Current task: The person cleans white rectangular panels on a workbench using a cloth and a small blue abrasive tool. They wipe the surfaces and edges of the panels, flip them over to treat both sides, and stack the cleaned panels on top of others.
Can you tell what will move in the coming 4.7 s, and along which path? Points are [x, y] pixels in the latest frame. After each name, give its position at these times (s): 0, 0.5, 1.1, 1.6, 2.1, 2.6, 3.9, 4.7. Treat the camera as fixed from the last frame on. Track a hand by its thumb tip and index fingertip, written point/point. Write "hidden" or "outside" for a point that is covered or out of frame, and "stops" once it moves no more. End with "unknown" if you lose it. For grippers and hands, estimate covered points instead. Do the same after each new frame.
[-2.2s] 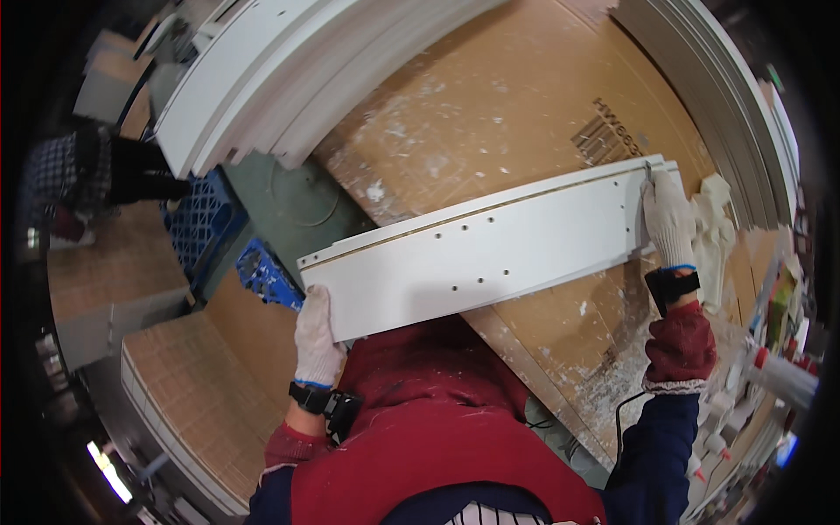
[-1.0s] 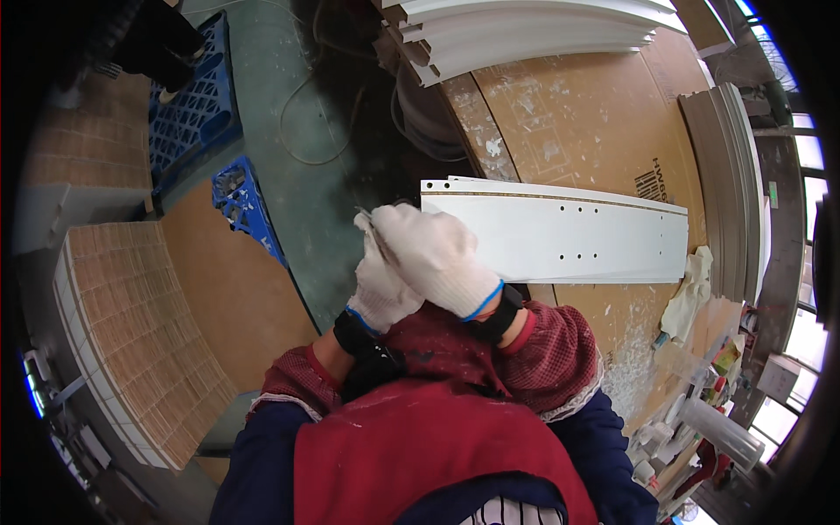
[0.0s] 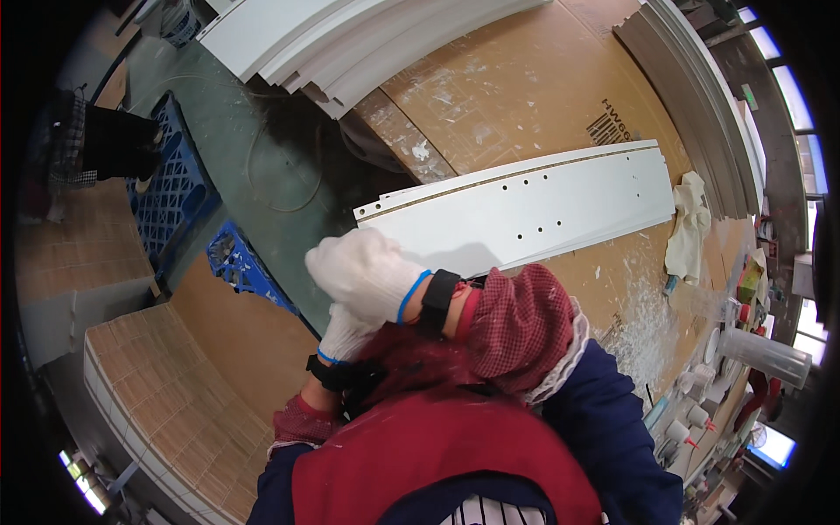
white panel with groove and holes: [530, 213] [525, 212] [511, 212] [497, 221] [509, 212] [519, 210] [508, 200] [504, 218]
flat metal scraper blade: [464, 211] [581, 199] [657, 163] [673, 166] [647, 225] [603, 299] stops
small blue abrasive block: [669, 283] [669, 283] [669, 283] [669, 283] [669, 283] [669, 283] [664, 282] [663, 164]
left hand: [392, 298]/[373, 270] [380, 238]/[346, 204] [347, 231]/[329, 196] [322, 222]/[325, 217] [329, 227]/[343, 224] [320, 243]/[347, 239] [338, 260]/[340, 263] [337, 272]/[342, 267]
right hand: [342, 269]/[338, 260] [577, 214]/[581, 212] [653, 172]/[655, 173] [671, 170]/[675, 174] [454, 325]/[453, 318] [606, 300]/[603, 291] [655, 282]/[663, 290] [672, 159]/[669, 151]

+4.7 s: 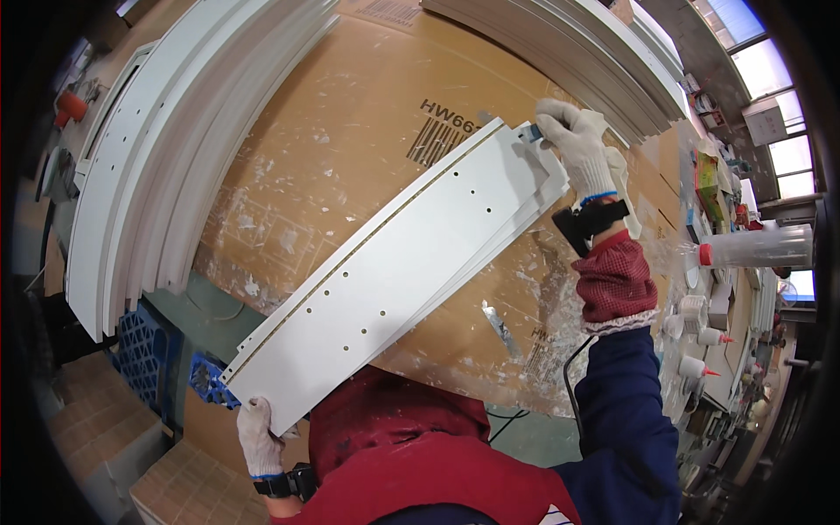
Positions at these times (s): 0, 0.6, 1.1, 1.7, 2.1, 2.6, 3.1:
white panel with groove and holes: [387, 276] [392, 286] [391, 285] [389, 281] [363, 298] [335, 334] [317, 349]
small blue abrasive block: [530, 133] [514, 106] [512, 108] [515, 105] [408, 253] [295, 431] hidden
left hand: [259, 399]/[263, 391] [262, 407]/[263, 397] [260, 407]/[260, 398] [264, 399]/[266, 394] [242, 395]/[275, 378] [248, 387]/[273, 378] [250, 372]/[271, 372]
right hand: [541, 118]/[536, 108] [512, 97]/[509, 78] [517, 101]/[512, 86] [527, 101]/[524, 89] [414, 257]/[399, 216] [307, 431]/[284, 412] [304, 440]/[286, 427]

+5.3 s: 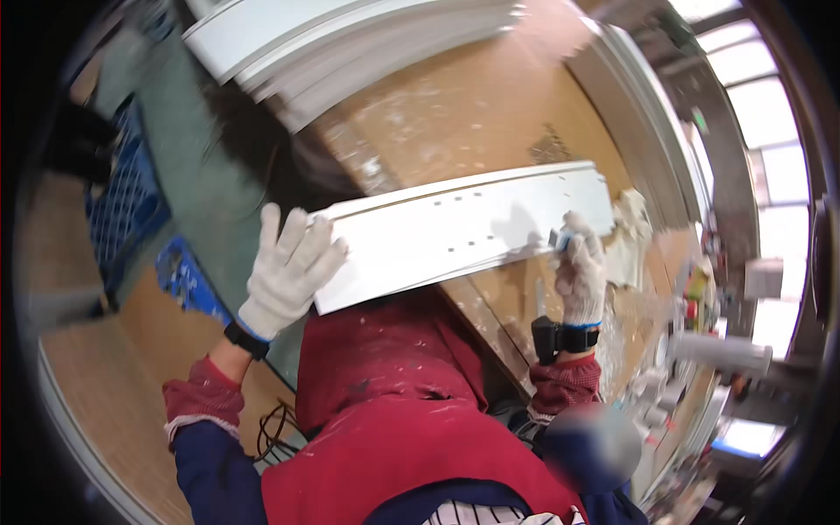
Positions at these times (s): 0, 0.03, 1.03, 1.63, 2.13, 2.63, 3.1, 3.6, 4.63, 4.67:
white panel with groove and holes: [466, 227] [466, 229] [459, 179] [449, 215] [446, 217] [428, 213] [432, 234] stops
small blue abrasive block: [562, 239] [566, 253] [551, 299] [590, 293] [592, 286] stops
cream wiping cloth: [629, 238] [629, 238] [629, 238] [629, 238] [616, 233] [536, 201] [545, 158] [480, 166] [528, 191] [535, 192]
left hand: [322, 264]/[338, 245] [324, 262]/[341, 243] [284, 251]/[300, 253] [297, 283]/[304, 275] [294, 301]/[291, 282] [290, 311]/[280, 290] [286, 328]/[280, 303] [285, 331]/[282, 311] [310, 290]/[320, 282] [318, 294]/[324, 280]
right hand: [575, 236]/[571, 219] [577, 249]/[572, 232] [565, 300]/[558, 282] [599, 297]/[599, 288] [617, 228]/[634, 220] [557, 225]/[559, 215] [555, 170]/[563, 167] [514, 195]/[522, 197] [533, 191]/[532, 192] [542, 187]/[543, 185]

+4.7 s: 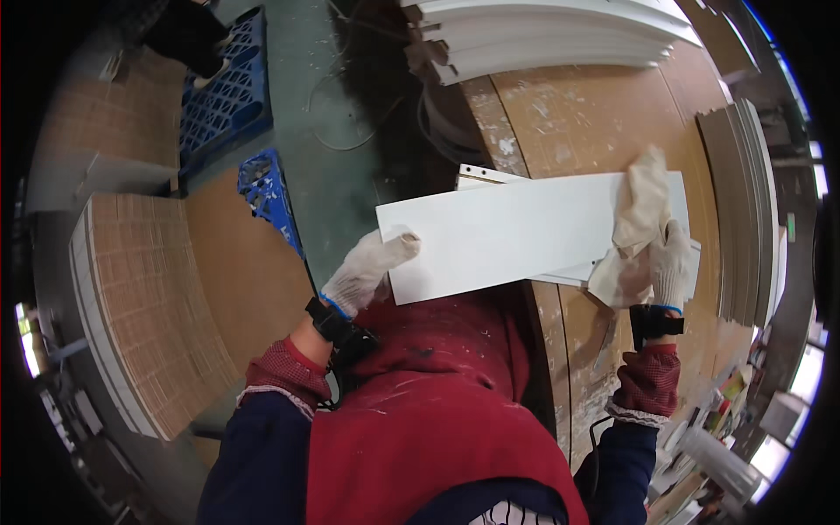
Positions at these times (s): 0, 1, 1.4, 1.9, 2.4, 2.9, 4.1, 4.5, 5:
white panel with groove and holes: [535, 228] [529, 225] [543, 222] [542, 223] [547, 220] [539, 214] [526, 214] [522, 221] [517, 224]
small blue abrasive block: [654, 338] [654, 338] [654, 338] [654, 338] [654, 338] hidden [696, 244] [690, 230] [690, 230]
cream wiping cloth: [637, 226] [463, 217] [517, 229] [411, 224] [670, 278] [665, 226] [714, 283] stops
left hand: [409, 246]/[417, 236] [356, 213]/[417, 212] [356, 206]/[425, 213] [405, 261]/[410, 235] [380, 237]/[392, 226] [374, 244]/[380, 230] [353, 243]/[359, 232] [344, 253]/[346, 240] [341, 254]/[342, 245]
right hand: [645, 223]/[646, 222] [492, 270]/[481, 235] [580, 262]/[567, 229] [424, 293]/[427, 281] [697, 243]/[698, 250] [660, 229]/[662, 223] [693, 250]/[699, 239] [686, 233]/[695, 217] [686, 235]/[694, 220]

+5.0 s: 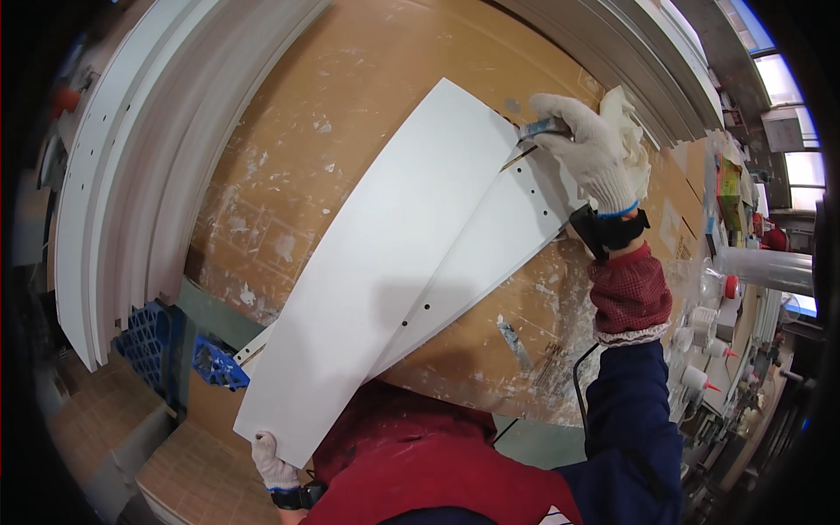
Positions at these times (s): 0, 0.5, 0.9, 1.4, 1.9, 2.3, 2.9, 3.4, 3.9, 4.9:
white panel with groove and holes: [373, 265] [373, 265] [379, 266] [392, 269] [357, 310] [311, 372] [303, 383] [302, 389] [284, 407] [302, 390]
small blue abrasive block: [537, 129] [542, 123] [525, 109] [463, 48] [471, 41] [224, 405] [223, 406] [223, 406] [302, 455] [375, 409]
left hand: [263, 433]/[264, 417] [264, 435]/[263, 418] [265, 433]/[264, 414] [271, 431]/[268, 416] [288, 419]/[286, 406] [279, 422]/[285, 405] [282, 408]/[291, 391] [280, 409]/[286, 387] [249, 419]/[281, 406] [251, 411]/[280, 393]
right hand: [538, 137]/[533, 109] [542, 134]/[535, 105] [529, 113]/[528, 85] [463, 58]/[455, 40] [463, 46]/[448, 22] [226, 401]/[206, 398] [220, 412]/[209, 419] [210, 401]/[203, 407] [311, 456]/[282, 459] [378, 421]/[361, 414]

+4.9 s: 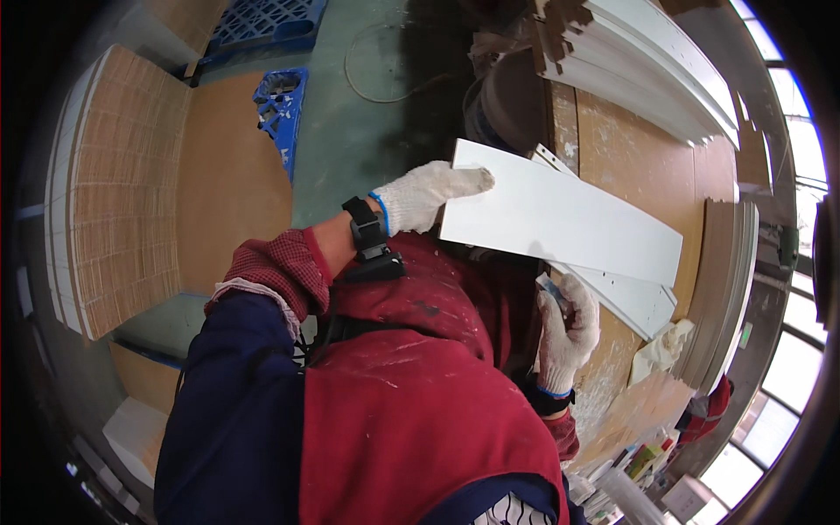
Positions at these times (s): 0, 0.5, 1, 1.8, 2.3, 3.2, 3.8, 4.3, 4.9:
white panel with groove and holes: [577, 224] [582, 227] [581, 223] [584, 231] [610, 281] [603, 236] [671, 157] [675, 42] [676, 50]
small blue abrasive block: [550, 287] [450, 246] [498, 256] [606, 330] [613, 336] [627, 346] hidden hidden hidden
left hand: [492, 167]/[493, 192] [490, 171]/[491, 194] [489, 171]/[493, 193] [468, 175]/[475, 176] [482, 241]/[519, 221] [455, 207]/[462, 206] [524, 120]/[506, 129] outside/[566, 14] outside
right hand: [534, 296]/[555, 278] [450, 270]/[456, 248] [489, 268]/[505, 250] [607, 333]/[619, 326] [655, 324]/[644, 305] [647, 280]/[641, 264] [714, 210]/[706, 193] [711, 85]/[700, 90] [713, 96]/[697, 108]

